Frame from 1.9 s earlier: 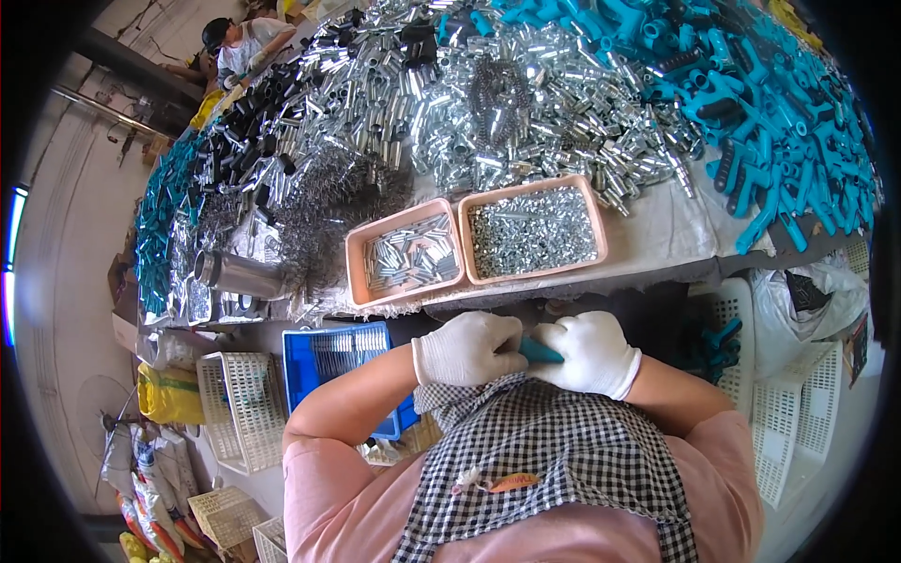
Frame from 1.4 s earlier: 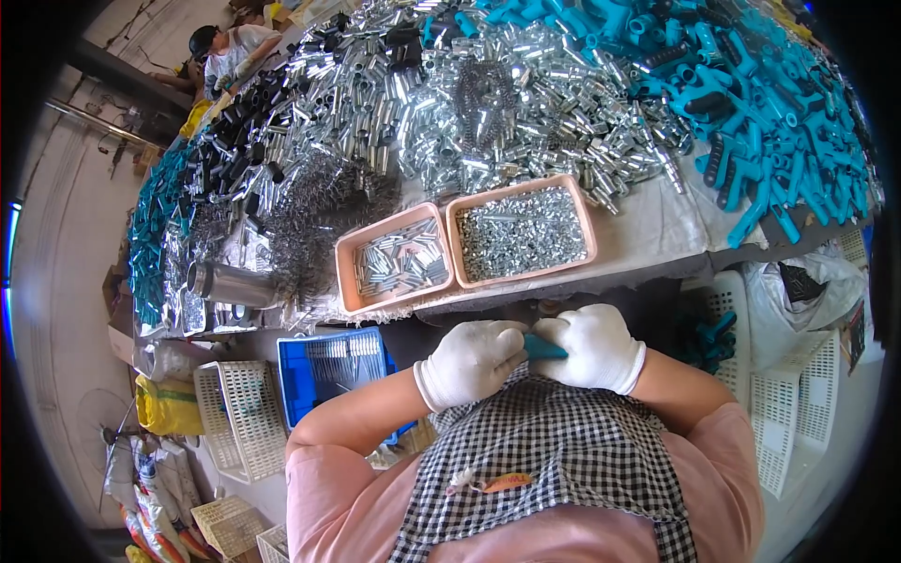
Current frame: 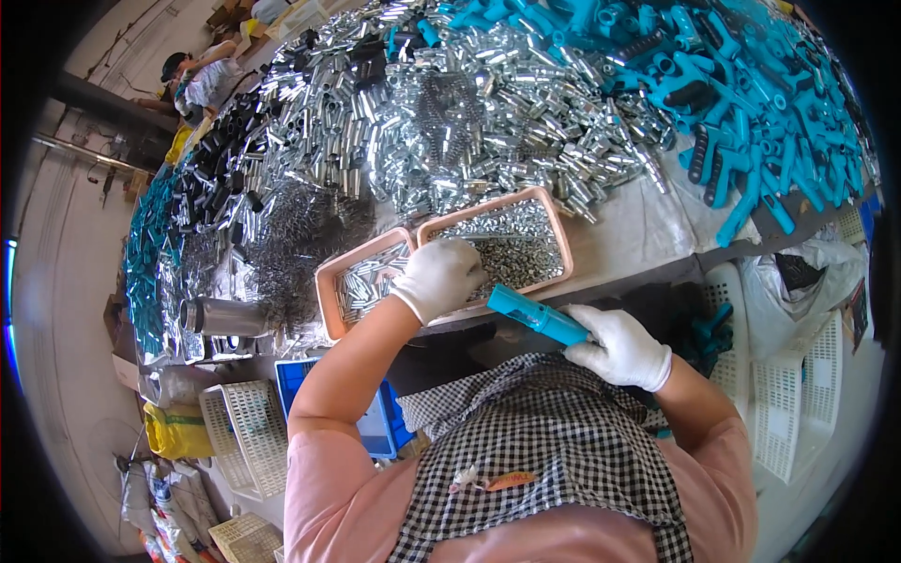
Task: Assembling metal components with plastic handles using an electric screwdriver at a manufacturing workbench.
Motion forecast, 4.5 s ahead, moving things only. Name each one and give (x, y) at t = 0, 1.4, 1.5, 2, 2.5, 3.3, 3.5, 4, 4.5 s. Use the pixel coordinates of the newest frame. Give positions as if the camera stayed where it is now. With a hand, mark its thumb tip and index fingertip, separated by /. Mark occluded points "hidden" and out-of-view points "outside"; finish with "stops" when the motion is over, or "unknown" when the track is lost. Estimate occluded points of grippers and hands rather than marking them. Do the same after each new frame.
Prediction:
teal straight plastic handle: (539, 317) (542, 302) (545, 296) (530, 299) (536, 298) (544, 337) (541, 341) (541, 349) (517, 345)
left hand: (483, 277)/(472, 269) (480, 289)/(467, 269) (478, 280)/(465, 274) (477, 274)/(469, 266) (483, 255)/(472, 252) (511, 333)/(507, 328) (511, 338)/(507, 333) (522, 362)/(527, 326) (491, 364)/(490, 338)
right hand: (566, 356)/(560, 319) (567, 345)/(546, 288) (571, 338)/(552, 284) (556, 320)/(536, 288) (562, 321)/(542, 294) (557, 330)/(530, 310) (550, 340)/(528, 313) (557, 368)/(530, 330) (530, 369)/(505, 314)

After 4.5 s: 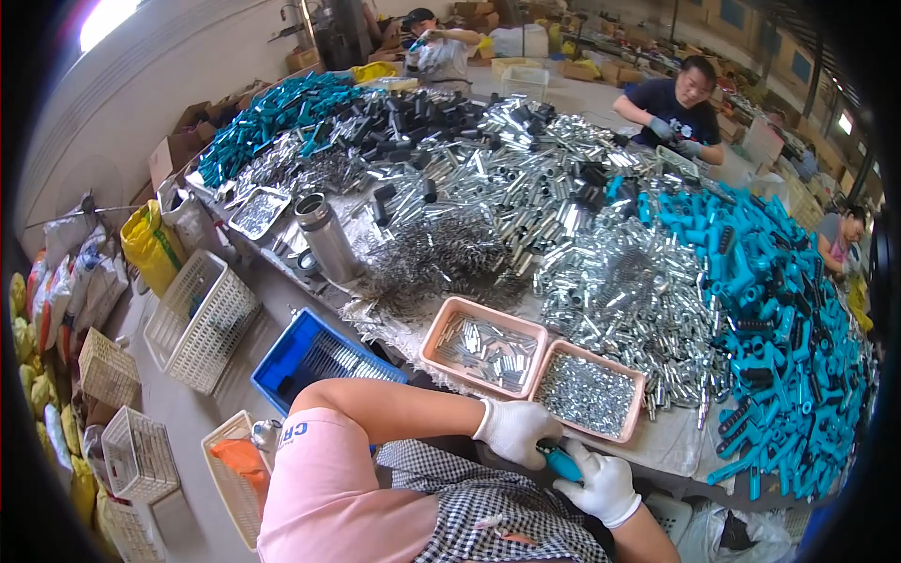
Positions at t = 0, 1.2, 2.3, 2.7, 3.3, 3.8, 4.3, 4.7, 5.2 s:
teal straight plastic handle: (562, 463) (570, 402) (507, 452) (504, 443) (486, 434) (524, 442) (535, 448) hidden hidden
black plastic collar: hidden (483, 207) (545, 428) (518, 421) (511, 431) (539, 438) (548, 444) (533, 446) (527, 453)
teal angled pistol-grip housing: hidden hidden hidden hidden hidden hidden (773, 350) (617, 469) (609, 478)
left hand: (538, 465)/(544, 447) (467, 190)/(474, 187) (533, 417)/(540, 428) (525, 448)/(524, 444) (509, 449)/(508, 425) (539, 461)/(535, 438) (554, 469)/(549, 447) (524, 458)/(527, 435) (514, 466)/(518, 443)
right hand: (553, 485)/(570, 438) (591, 433)/(558, 420) (545, 433)/(540, 418) (566, 310)/(573, 306) (531, 435)/(536, 417) (712, 380)/(739, 367) (762, 353)/(768, 353) (609, 481)/(604, 452) (598, 493)/(587, 463)

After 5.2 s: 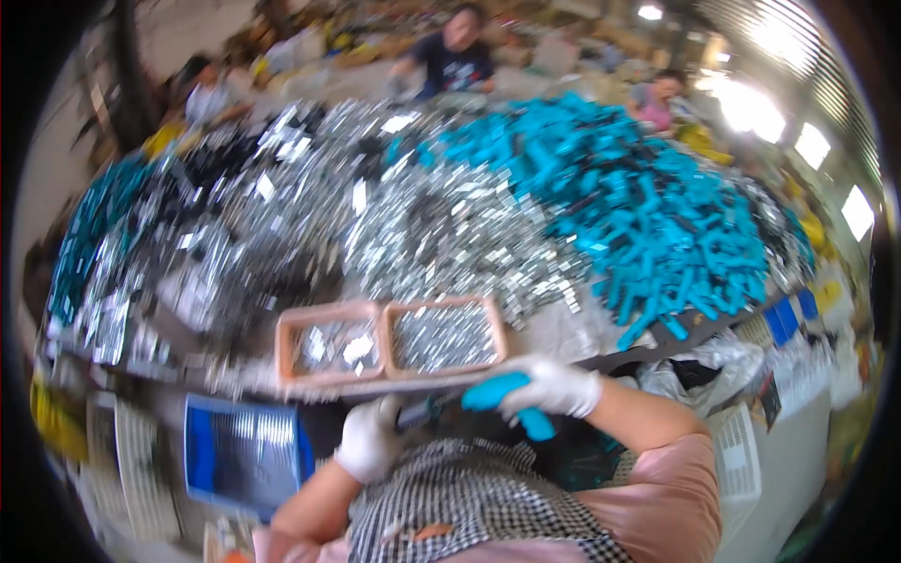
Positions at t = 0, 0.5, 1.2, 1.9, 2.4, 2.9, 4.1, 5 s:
black plastic collar: (418, 412) (430, 432) (409, 381) (390, 390) (429, 431) (420, 424) (353, 423) hidden
teal angled pistol-grip housing: (503, 393) (476, 419) (468, 377) (439, 356) (486, 406) (456, 412) (348, 388) hidden
left hand: (416, 430)/(404, 408) (425, 456)/(421, 432) (380, 383)/(377, 373) (398, 406)/(389, 395) (421, 433)/(413, 415) (417, 436)/(412, 421) (328, 355)/(351, 360) (440, 423)/(445, 409)
right hand: (500, 410)/(474, 391) (488, 425)/(463, 414) (470, 365)/(449, 362) (484, 359)/(462, 330) (494, 346)/(472, 334) (478, 398)/(445, 377) (453, 411)/(444, 377) (492, 370)/(487, 362)

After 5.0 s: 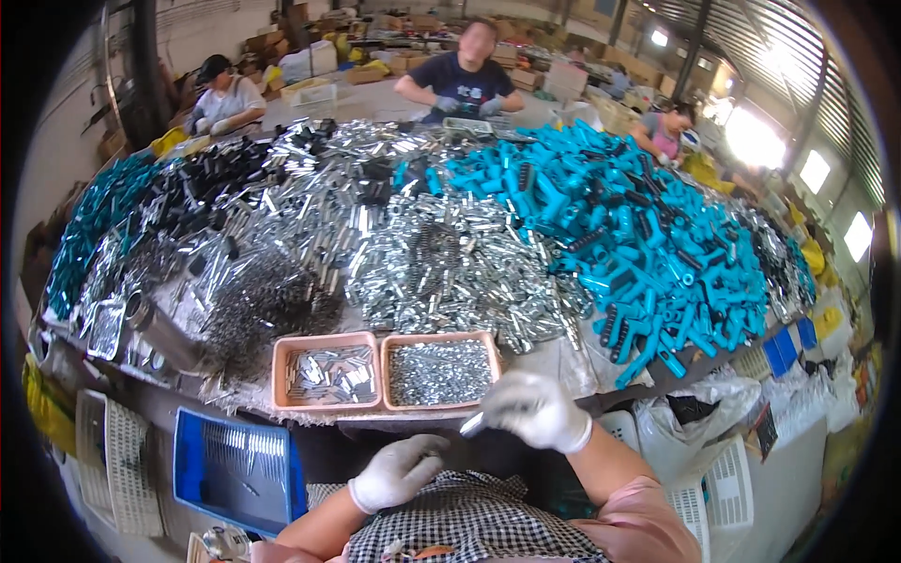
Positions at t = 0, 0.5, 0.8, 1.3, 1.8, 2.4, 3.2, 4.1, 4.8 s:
shiny metal tube fitting: (476, 422) (460, 448) (450, 463) (456, 460) (461, 465) (462, 468) (461, 467) (449, 465) (467, 476)
left hand: (439, 463)/(444, 450) (449, 480)/(445, 463) (457, 472)/(451, 444) (460, 479)/(458, 463) (463, 483)/(460, 469) (468, 489)/(464, 472) (466, 490)/(463, 471) (456, 479)/(455, 463) (464, 491)/(470, 484)
right hand: (495, 417)/(489, 409) (460, 469)/(442, 463) (459, 471)/(456, 454) (461, 477)/(460, 452) (469, 482)/(473, 454) (470, 481)/(476, 459) (458, 480)/(461, 458) (451, 469)/(461, 456) (477, 488)/(492, 467)

